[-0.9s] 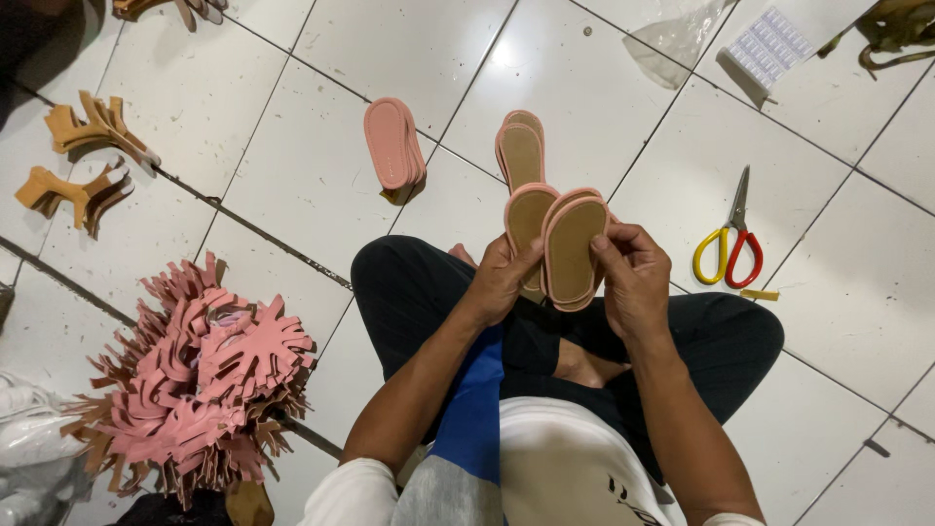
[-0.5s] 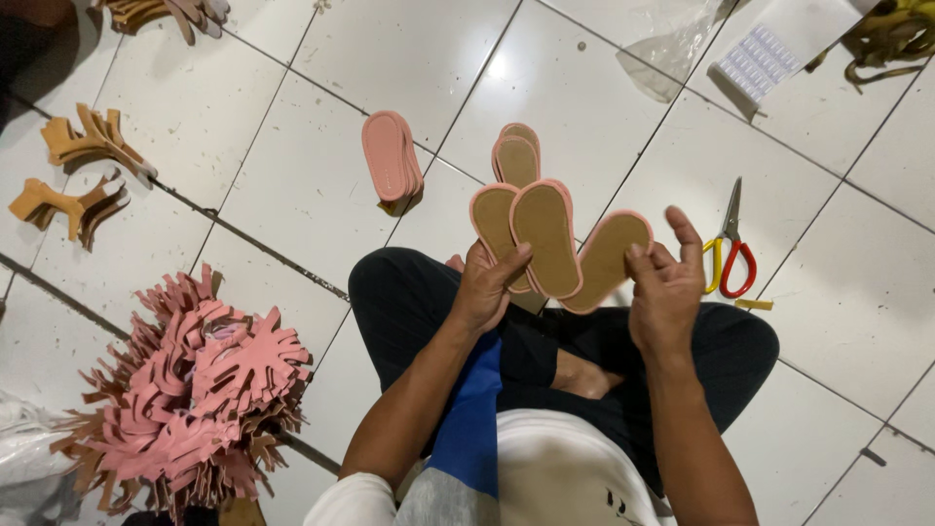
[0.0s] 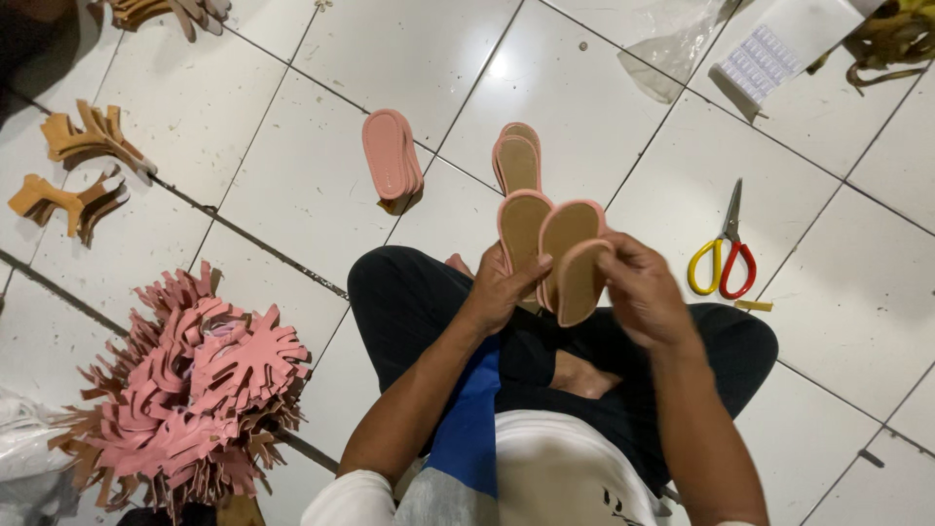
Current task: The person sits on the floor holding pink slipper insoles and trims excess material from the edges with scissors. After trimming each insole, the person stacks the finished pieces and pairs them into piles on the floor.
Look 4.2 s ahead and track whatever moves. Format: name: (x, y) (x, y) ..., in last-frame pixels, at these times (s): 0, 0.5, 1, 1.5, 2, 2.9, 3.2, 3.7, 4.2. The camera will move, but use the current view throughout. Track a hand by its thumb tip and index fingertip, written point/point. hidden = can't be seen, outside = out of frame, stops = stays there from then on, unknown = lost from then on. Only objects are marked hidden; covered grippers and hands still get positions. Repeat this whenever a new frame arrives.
bunch of pink and tan insoles: (557, 254) (571, 254) (560, 243) (566, 246) (558, 259) (570, 246) (546, 234) (467, 206) (391, 149)
left hand: (541, 253)/(553, 243) (552, 268)/(556, 254) (540, 253)/(538, 240) (526, 243)/(540, 234) (528, 245)/(542, 235) (586, 262)/(566, 202) (572, 236)/(537, 197) (427, 188)/(423, 162) (393, 136)/(376, 136)
right hand: (609, 250)/(597, 242) (589, 241)/(595, 224) (654, 230)/(654, 211) (615, 250)/(607, 249) (605, 259)/(623, 218) (575, 262)/(587, 232) (548, 269)/(560, 240) (477, 220)/(478, 192) (390, 137)/(408, 119)

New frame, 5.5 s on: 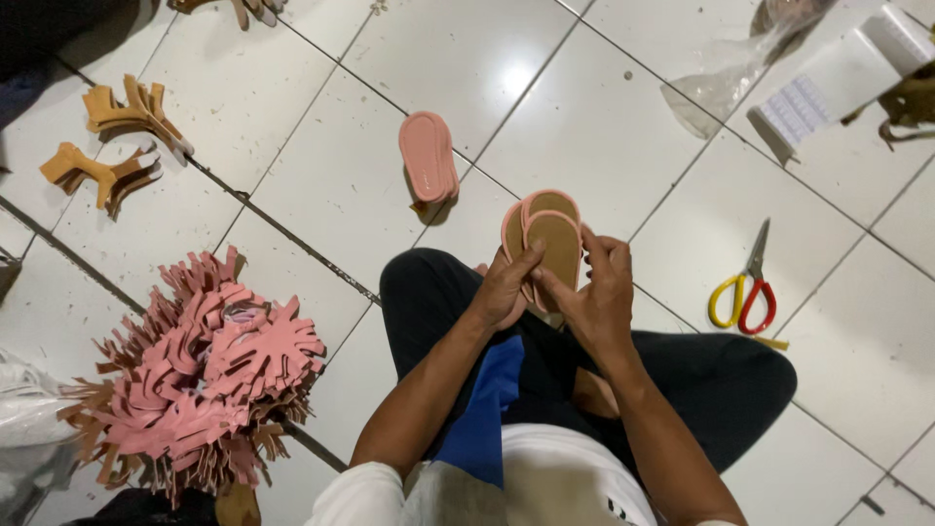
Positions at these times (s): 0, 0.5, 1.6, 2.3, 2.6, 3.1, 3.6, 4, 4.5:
bunch of pink and tan insoles: (545, 245) (577, 253) (582, 268) (592, 238) (582, 242) (602, 230) (538, 216) (429, 148) (428, 150)
left hand: (531, 240)/(553, 226) (542, 246)/(565, 230) (525, 233)/(560, 220) (594, 255)/(576, 188) (577, 219)/(576, 187) (568, 219)/(564, 197) (423, 190)/(422, 171) (428, 135)/(409, 129) (430, 154)/(404, 147)
right hand: (537, 273)/(578, 225) (615, 255)/(619, 244) (629, 259)/(611, 248) (574, 250)/(581, 224) (569, 255)/(571, 214) (594, 240)/(622, 204) (528, 203)/(547, 171) (417, 124)/(448, 100) (444, 147)/(479, 135)

